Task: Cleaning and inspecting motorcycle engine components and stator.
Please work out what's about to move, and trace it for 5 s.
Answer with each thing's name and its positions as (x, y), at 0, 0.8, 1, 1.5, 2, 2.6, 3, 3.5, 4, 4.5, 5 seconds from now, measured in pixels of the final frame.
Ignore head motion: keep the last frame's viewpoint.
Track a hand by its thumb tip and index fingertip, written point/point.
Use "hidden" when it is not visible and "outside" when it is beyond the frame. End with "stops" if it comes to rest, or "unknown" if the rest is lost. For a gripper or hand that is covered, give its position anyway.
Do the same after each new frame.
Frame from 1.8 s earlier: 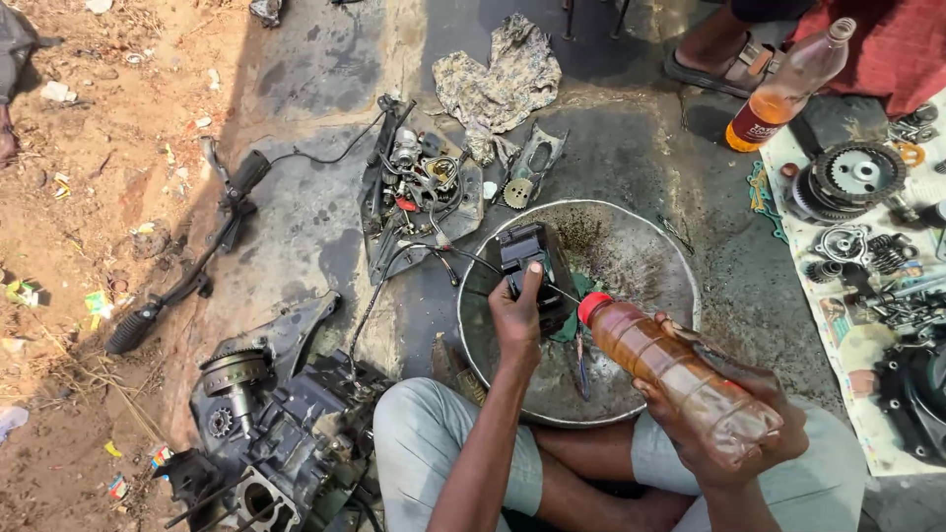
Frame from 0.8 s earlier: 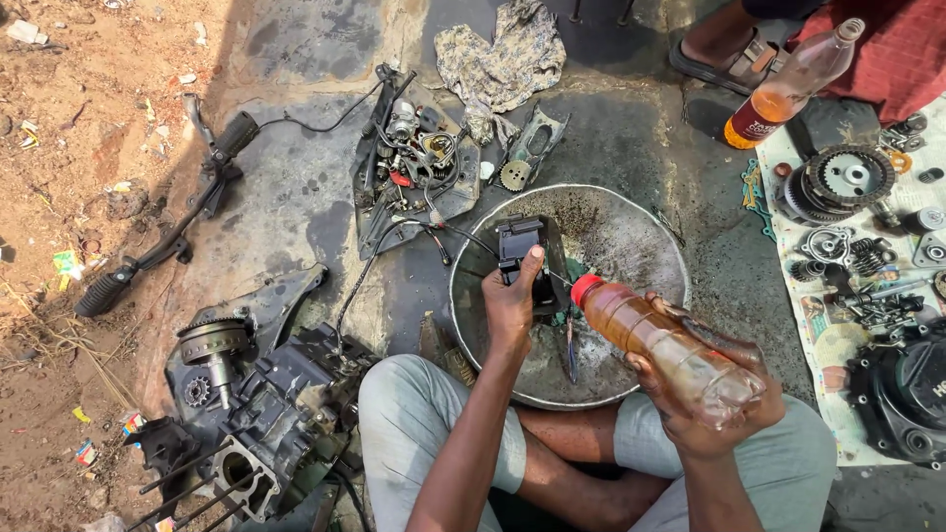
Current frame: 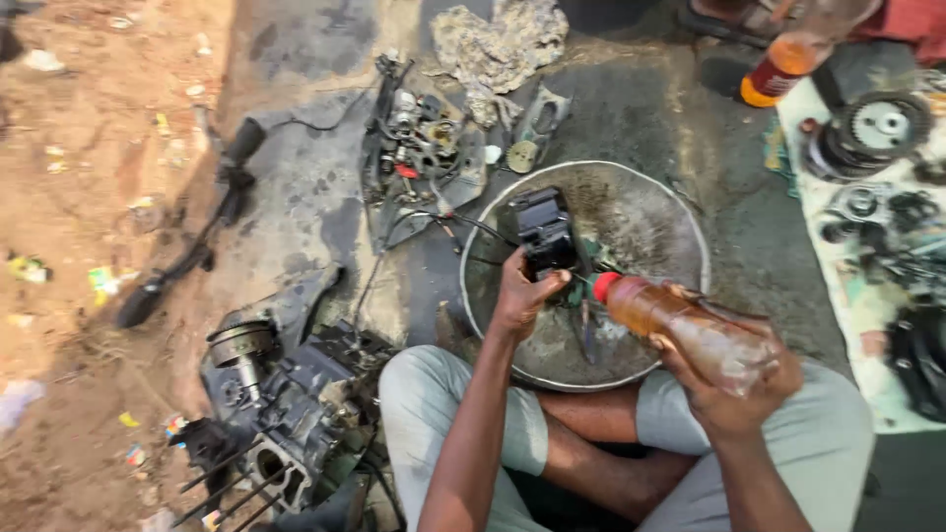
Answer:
black stator cover with wire: (547, 236) (566, 241) (563, 239) (549, 223) (566, 224) (598, 227) (603, 226) (606, 230) (607, 228) stops
red-capped plastic bottle of amber fluid: (687, 330) (692, 324) (690, 321) (691, 320) (701, 326) (715, 322) (729, 316) (743, 319) (733, 312) (728, 307) (717, 300)
left hand: (567, 276)/(560, 252) (557, 259)/(568, 239) (547, 256)/(552, 233) (560, 242)/(561, 234) (555, 229)/(551, 218) (592, 237)/(576, 190) (603, 241)/(596, 197) (596, 239)/(600, 202) (592, 244)/(589, 198) (592, 234)/(587, 205) (594, 243)/(580, 237)
right hand: (658, 350)/(714, 329) (666, 330)/(717, 312) (667, 320)/(713, 305) (666, 319)/(707, 309) (677, 321)/(716, 309) (695, 322)/(738, 309) (704, 316)/(752, 305) (717, 318)/(758, 310) (712, 307)/(758, 299) (702, 303)/(747, 296) (688, 298)/(736, 291)

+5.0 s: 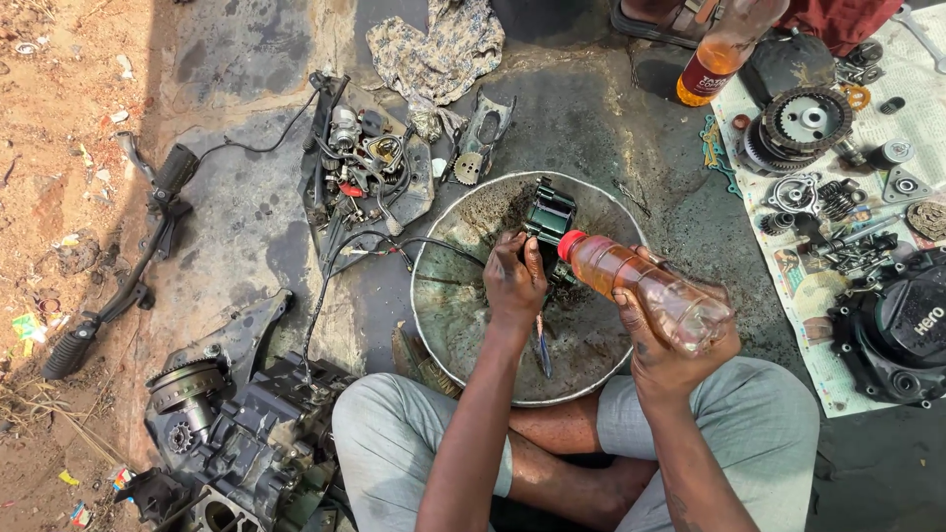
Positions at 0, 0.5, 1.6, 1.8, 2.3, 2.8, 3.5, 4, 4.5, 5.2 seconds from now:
red-capped plastic bottle of amber fluid: (647, 290) (644, 283) (602, 260) (597, 262) (583, 261) (571, 264) (609, 273) (608, 288) (603, 266) (593, 256)
left hand: (535, 241)/(519, 237) (540, 238)/(524, 235) (551, 229)/(531, 221) (554, 229)/(532, 223) (556, 235)/(551, 216) (558, 228)/(541, 217) (581, 241)/(560, 231) (566, 234)/(554, 226) (534, 218)/(537, 208) (523, 211)/(530, 214)
right hand: (620, 292)/(664, 278) (616, 284)/(666, 271) (572, 262)/(619, 241) (566, 263)/(613, 242) (551, 266)/(602, 242) (540, 265)/(588, 231) (577, 272)/(625, 254) (574, 291)/(635, 264) (569, 270)/(634, 246) (558, 262)/(626, 233)

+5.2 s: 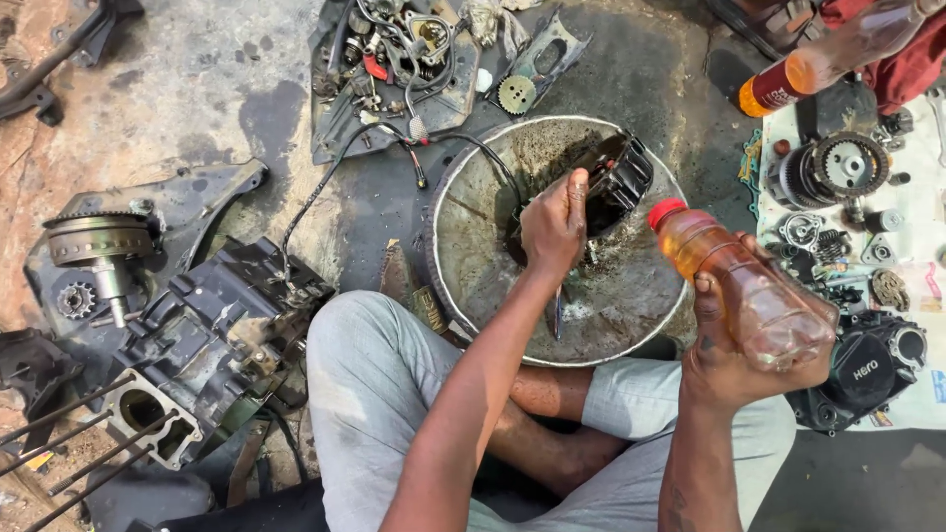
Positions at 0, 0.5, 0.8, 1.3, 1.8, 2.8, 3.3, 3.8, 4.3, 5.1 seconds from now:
black stator cover with wire: (612, 180) (618, 181) (616, 175) (656, 198) (637, 214) (589, 241) (590, 242) (595, 237) (582, 234) (543, 227)
red-capped plastic bottle of amber fluid: (741, 284) (734, 281) (731, 297) (772, 332) (799, 352) (878, 387) (799, 368) (748, 371) (830, 371) (807, 355)
left hand: (586, 180)/(583, 184) (595, 181)/(589, 184) (600, 175)/(584, 189) (673, 224)/(645, 195) (621, 218)/(602, 213) (557, 218)/(524, 233) (566, 221)/(524, 236) (566, 209)/(552, 234) (548, 225)/(518, 234) (484, 193)/(492, 204)
right hand: (707, 278)/(779, 270) (702, 278)/(766, 277) (701, 292)/(760, 291) (741, 318)/(801, 321) (775, 354)/(824, 353) (838, 369)/(914, 373) (774, 351)/(835, 348) (708, 342)/(770, 340) (794, 345)/(869, 343) (786, 344)/(854, 356)

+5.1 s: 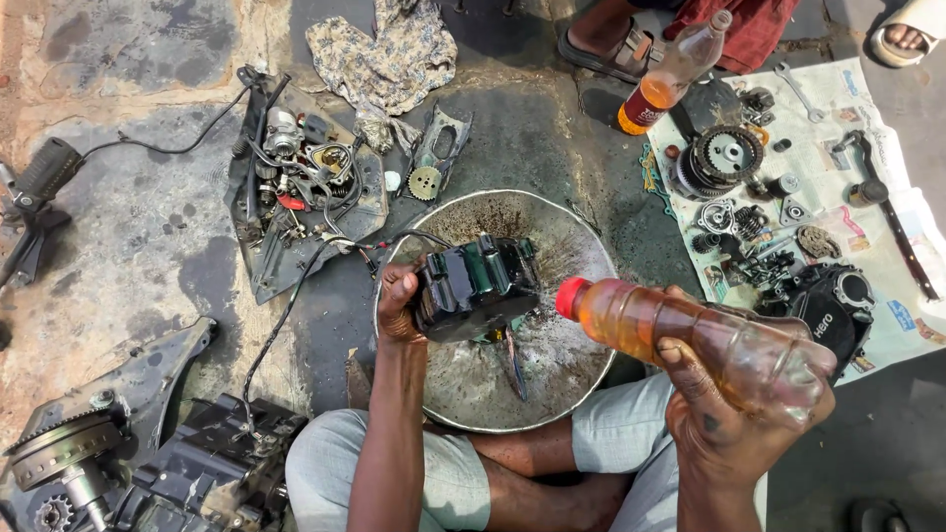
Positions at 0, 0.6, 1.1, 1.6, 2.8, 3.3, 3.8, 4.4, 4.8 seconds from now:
black stator cover with wire: (473, 288) (447, 285) (444, 289) (449, 290) (431, 281) (426, 288) (444, 285) (431, 277) (425, 275)
red-capped plastic bottle of amber fluid: (695, 344) (714, 341) (696, 345) (694, 354) (703, 349) (699, 353) (721, 329) (705, 348) (715, 349)
left hand: (408, 280)/(422, 285) (364, 274)/(380, 270) (361, 280)/(372, 283) (369, 282)/(377, 280) (357, 270)/(396, 244) (365, 264)/(404, 243) (363, 265)/(405, 245) (426, 250)/(406, 252) (436, 261)/(421, 254)
right hand: (671, 342)/(734, 330) (701, 342)/(756, 332) (674, 350)/(731, 337) (669, 358)/(719, 347) (685, 351)/(741, 338) (679, 352)/(733, 342) (685, 328)/(751, 314) (684, 350)/(725, 338) (696, 353)/(739, 342)

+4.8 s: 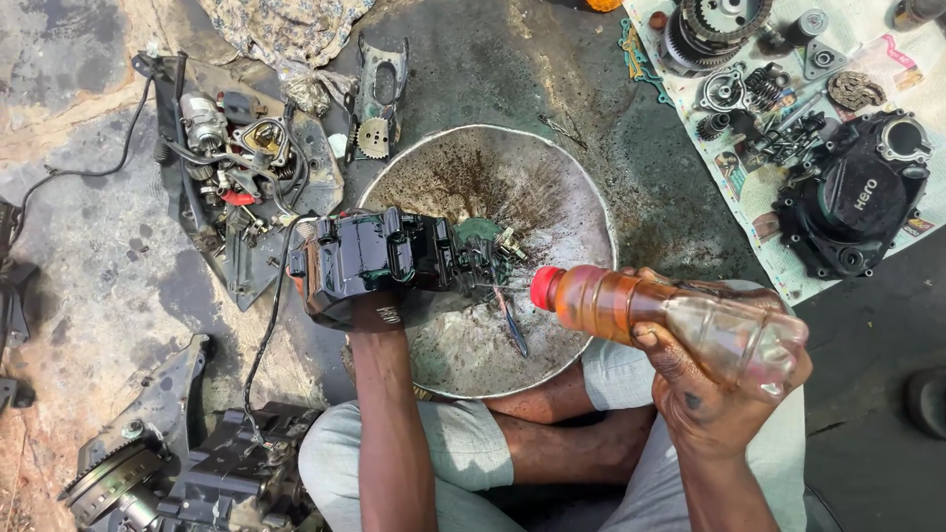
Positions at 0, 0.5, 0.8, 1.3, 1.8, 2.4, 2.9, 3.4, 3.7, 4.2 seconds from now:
black stator cover with wire: (377, 266) (368, 279) (382, 263) (435, 236) (433, 232) (435, 237) (428, 235) (422, 231) (416, 232) (403, 236)
red-capped plastic bottle of amber fluid: (670, 325) (669, 326) (682, 332) (716, 359) (651, 374) (635, 348) (620, 296) (617, 362) (609, 383) (582, 394)
left hand: (383, 248)/(367, 244) (397, 254)/(387, 239) (301, 274)/(327, 223) (372, 260)/(384, 268) (384, 241)/(397, 259) (403, 244)/(401, 285) (410, 246)/(403, 284) (346, 251)/(397, 271) (349, 245)/(391, 262) (345, 247)/(387, 264)
right hand: (647, 334)/(698, 310) (650, 337)/(707, 312) (665, 343)/(734, 315) (687, 364)/(836, 339) (660, 328)/(826, 311) (605, 338)/(704, 316) (593, 306)/(644, 276) (569, 354)/(677, 315) (570, 377)/(689, 333) (566, 390)/(691, 372)

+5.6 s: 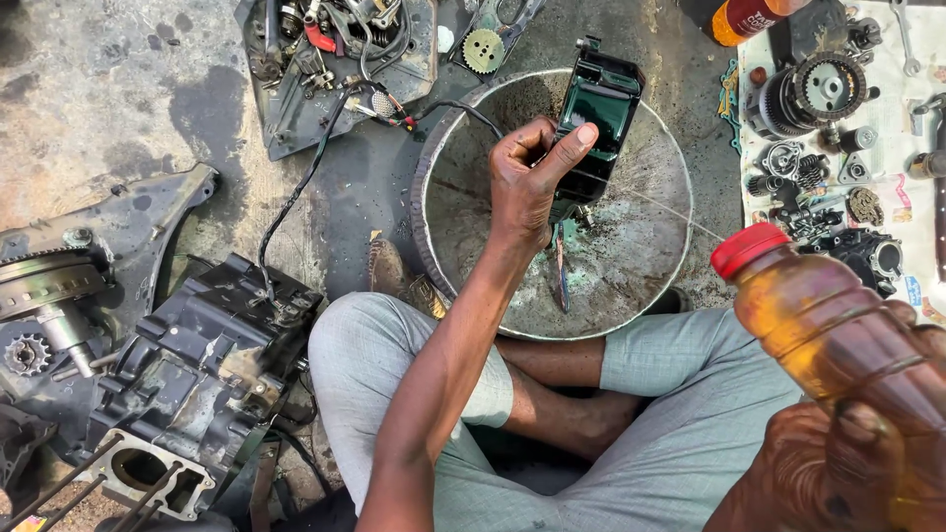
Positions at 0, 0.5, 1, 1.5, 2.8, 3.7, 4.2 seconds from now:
black stator cover with wire: (596, 126) (588, 124) (576, 119) (562, 117) (592, 135) (591, 152) (578, 156)
red-capped plastic bottle of amber fluid: hidden hidden (770, 402) (776, 400) hidden (837, 388) (851, 364)
left hand: (586, 133)/(546, 172) (574, 125)/(540, 170) (563, 118)/(544, 162) (538, 109)/(527, 155) (556, 124)/(528, 165) (547, 146)/(509, 177) (531, 137)/(515, 162)

